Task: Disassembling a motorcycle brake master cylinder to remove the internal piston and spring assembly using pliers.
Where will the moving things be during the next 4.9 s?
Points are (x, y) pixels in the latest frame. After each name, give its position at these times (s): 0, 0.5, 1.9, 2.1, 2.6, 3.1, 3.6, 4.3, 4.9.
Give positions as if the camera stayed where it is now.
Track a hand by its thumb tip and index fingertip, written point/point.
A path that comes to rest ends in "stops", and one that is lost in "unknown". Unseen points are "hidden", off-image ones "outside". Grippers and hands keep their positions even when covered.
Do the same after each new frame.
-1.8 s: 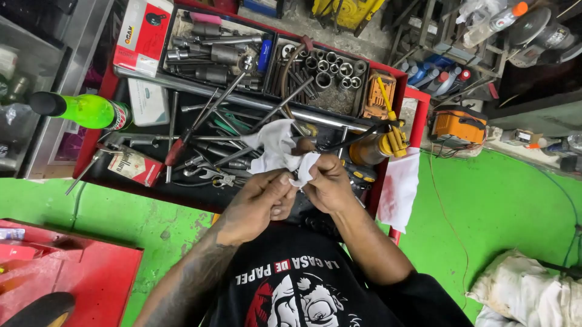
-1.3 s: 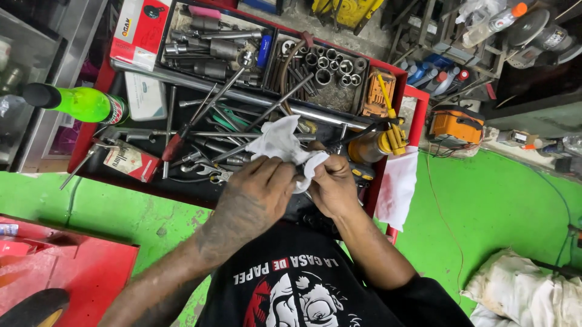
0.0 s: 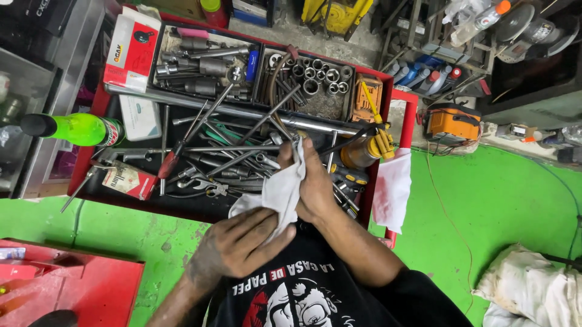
white cloth rag: (280, 193) (272, 203) (275, 195) (274, 181) (259, 135) stops
metal piston with coil spring: (299, 138) (298, 160) (247, 195) (242, 189) (266, 176) (285, 166) (295, 148) (306, 153) (308, 156)
yellow pump oil can: (368, 150) (368, 150) (368, 150) (368, 150) (368, 150) (373, 142) (368, 198) (352, 231) (352, 232)
left hand: (282, 236)/(293, 229) (229, 253)/(229, 243) (259, 189)/(258, 180) (241, 190)/(241, 183) (215, 192)/(209, 176) (281, 174)/(286, 157) (281, 159)/(278, 146) (293, 169)/(288, 153) (296, 171)/(290, 155)
right hand: (310, 142)/(284, 160) (320, 143)/(308, 180) (274, 187)/(274, 183) (268, 166)/(268, 162) (352, 188)/(364, 178) (349, 149)/(375, 112) (342, 198)/(348, 173) (330, 223)/(332, 207) (329, 224)/(332, 209)

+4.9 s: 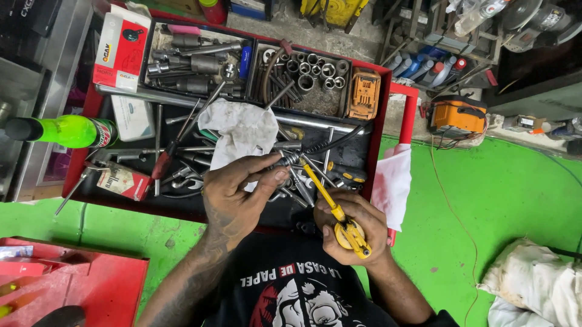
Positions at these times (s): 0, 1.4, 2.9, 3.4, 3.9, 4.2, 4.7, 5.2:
left hand: (286, 172)/(279, 155) (284, 171)/(283, 160) (280, 167)/(288, 168) (287, 170)/(288, 166) (288, 166)/(287, 153) (283, 164)/(282, 149) (287, 167)/(286, 155) (284, 165)/(285, 156)

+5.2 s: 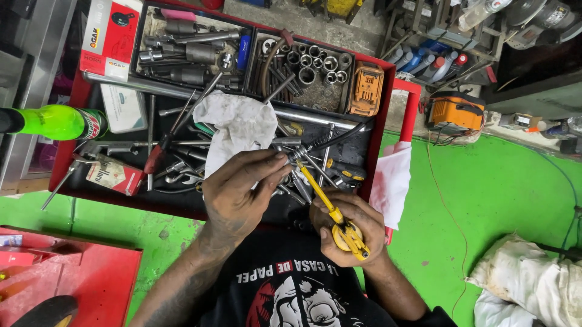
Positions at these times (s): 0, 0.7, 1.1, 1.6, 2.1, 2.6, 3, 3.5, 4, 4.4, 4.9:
metal piston with coil spring: (304, 152) (306, 153) (304, 153) (302, 154) (251, 141) (209, 133) (205, 144) (225, 158) (263, 174) (272, 177) (273, 183)
yellow pump oil can: (345, 234) (344, 231) (346, 232) (345, 235) (379, 180) (381, 136) (369, 144) stops
left hand: (284, 165)/(286, 156) (286, 163)/(281, 151) (282, 164)/(290, 162) (282, 167)/(292, 170) (246, 150)/(236, 143) (188, 151)/(179, 147) (188, 163)/(176, 160) (207, 176)/(194, 170) (252, 184)/(250, 178) (255, 198)/(263, 199) (257, 196)/(260, 194)
right hand: (320, 229)/(323, 210) (320, 226)/(322, 204) (320, 227)/(323, 205) (320, 231)/(321, 209) (362, 172)/(377, 156) (368, 127)/(379, 111) (359, 195)/(395, 178) (288, 186)/(290, 163) (286, 209)/(274, 184) (290, 206)/(266, 187) (303, 209)/(281, 192)

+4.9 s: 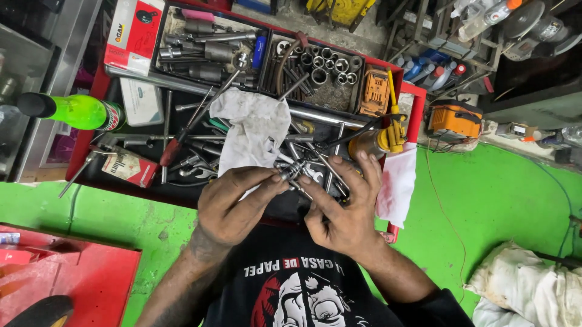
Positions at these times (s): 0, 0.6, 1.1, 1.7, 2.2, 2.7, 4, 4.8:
white cloth rag: (252, 128) (252, 128) (252, 128) (252, 128) (252, 128) (224, 181) (294, 159) (294, 159)
metal piston with coil spring: (294, 171) (297, 182) (300, 181) (293, 182) (262, 161) (158, 160) (265, 167) (287, 175)
left hand: (281, 181)/(285, 179) (294, 191)/(290, 185) (289, 186)/(290, 186) (291, 195)/(281, 193) (251, 171)/(250, 176) (151, 165)/(138, 176) (250, 184)/(238, 180) (267, 196)/(258, 191)
right hand: (318, 199)/(299, 181) (318, 192)/(294, 180) (318, 190)/(294, 182) (306, 195)/(288, 190) (291, 188)/(273, 174) (243, 213)/(221, 203) (297, 200)/(299, 179) (297, 207)/(290, 181)

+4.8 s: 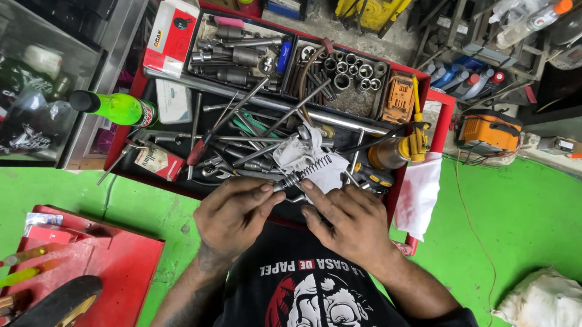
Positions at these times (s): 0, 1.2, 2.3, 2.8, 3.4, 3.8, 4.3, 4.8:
metal piston with coil spring: (300, 175) (291, 175) (281, 165) (297, 183) (289, 181) (287, 196) (305, 198) (311, 212)
black brake master cylinder body: (342, 222) (342, 222) (342, 222) (342, 222) (342, 222) (342, 222) (346, 230) (358, 207)
left hand: (280, 194)/(272, 189) (265, 179)/(262, 187) (258, 184)/(247, 181) (279, 198)/(279, 201) (265, 183)/(261, 189) (280, 198)/(272, 189) (290, 196)/(291, 192) (291, 215)/(280, 204)
right hand: (309, 207)/(303, 181) (315, 199)/(308, 178) (314, 173)/(329, 167) (323, 173)/(321, 174) (335, 166)/(332, 173) (350, 245)/(353, 207) (341, 254)/(338, 219) (377, 234)/(350, 196)

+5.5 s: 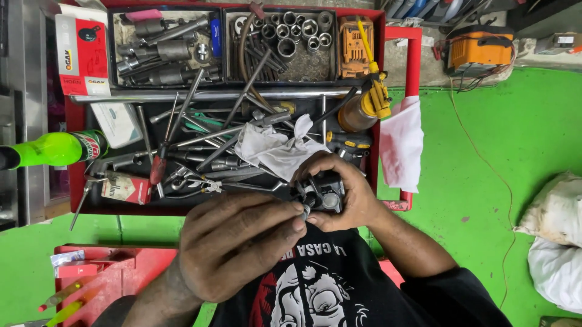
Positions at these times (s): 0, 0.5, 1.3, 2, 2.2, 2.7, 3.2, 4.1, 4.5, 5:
metal piston with coil spring: (306, 209) hidden hidden (306, 181) (318, 185) hidden hidden hidden (308, 211) (305, 215)
black brake master cylinder body: (322, 193) (322, 185) (322, 188) (326, 189) (341, 172) (320, 173) (308, 203) (303, 212) stops
left hand: (295, 241)/(301, 228) (309, 219)/(315, 209) (309, 203)/(308, 195) (290, 201)/(305, 186) (300, 193)/(308, 182) (309, 194)/(328, 181) (304, 216)/(308, 208) (304, 216)/(306, 212) (311, 219)/(305, 213) (312, 224)/(301, 217)
right hand: (309, 216)/(308, 175) (310, 209)/(308, 168) (306, 208)/(305, 171) (313, 222)/(319, 171) (356, 194)/(330, 134) (322, 209)/(310, 148) (297, 217)/(290, 190) (292, 226)/(293, 201) (292, 229)/(292, 202) (296, 229)/(293, 201)

